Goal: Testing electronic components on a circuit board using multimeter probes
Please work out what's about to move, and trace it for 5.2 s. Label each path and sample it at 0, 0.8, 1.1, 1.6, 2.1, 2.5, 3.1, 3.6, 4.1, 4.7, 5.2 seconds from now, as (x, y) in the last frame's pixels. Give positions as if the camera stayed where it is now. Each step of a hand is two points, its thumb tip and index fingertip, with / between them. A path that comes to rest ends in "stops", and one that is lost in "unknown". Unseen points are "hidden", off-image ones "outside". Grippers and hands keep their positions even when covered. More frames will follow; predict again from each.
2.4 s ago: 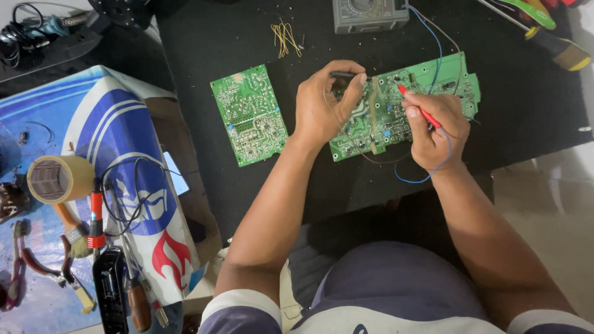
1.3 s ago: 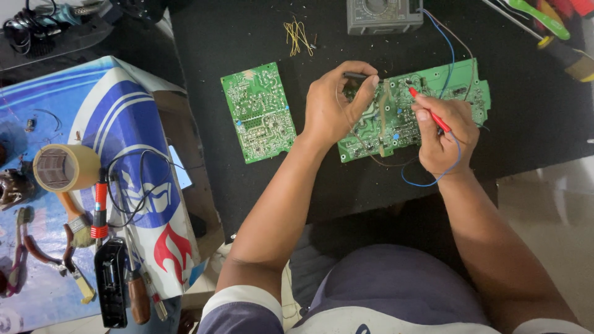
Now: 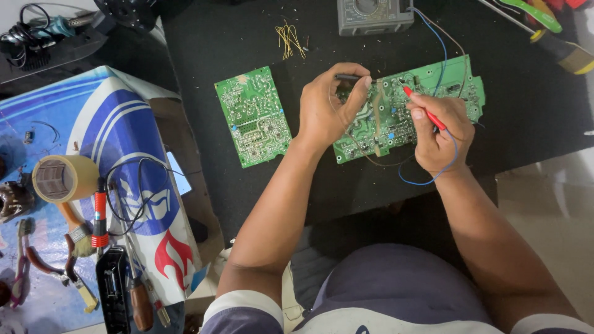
black multimeter probe: (351, 77) (353, 78) (352, 78) (352, 77) (362, 82) (369, 86) stops
left hand: (368, 82)/(368, 75) (365, 80)/(367, 73) (368, 82)/(367, 75) (367, 81)/(368, 75) (376, 84)/(375, 71) (377, 89)/(380, 75) (382, 93)/(384, 80) stops
right hand: (418, 109)/(413, 99) (414, 110)/(410, 99) (419, 108)/(413, 99) (416, 108)/(414, 100) (417, 108)/(415, 100) (429, 107)/(425, 100) (428, 104)/(424, 96) stops

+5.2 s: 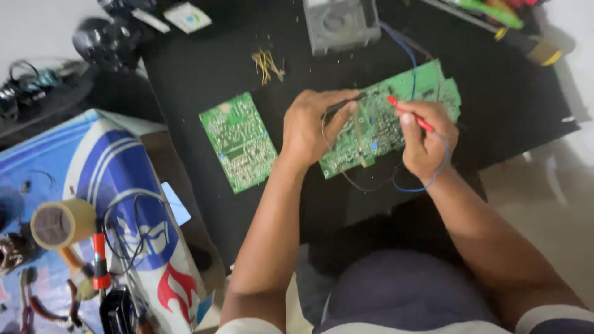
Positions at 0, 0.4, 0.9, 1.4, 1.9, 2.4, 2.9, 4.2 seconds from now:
red multimeter probe: (411, 114) (414, 113) (412, 113) (427, 116) (416, 114) stops
right hand: (407, 112)/(399, 105) (408, 111)/(402, 104) (408, 112)/(402, 106) (422, 111)/(415, 107) (413, 111)/(406, 106) (408, 111)/(402, 106) stops

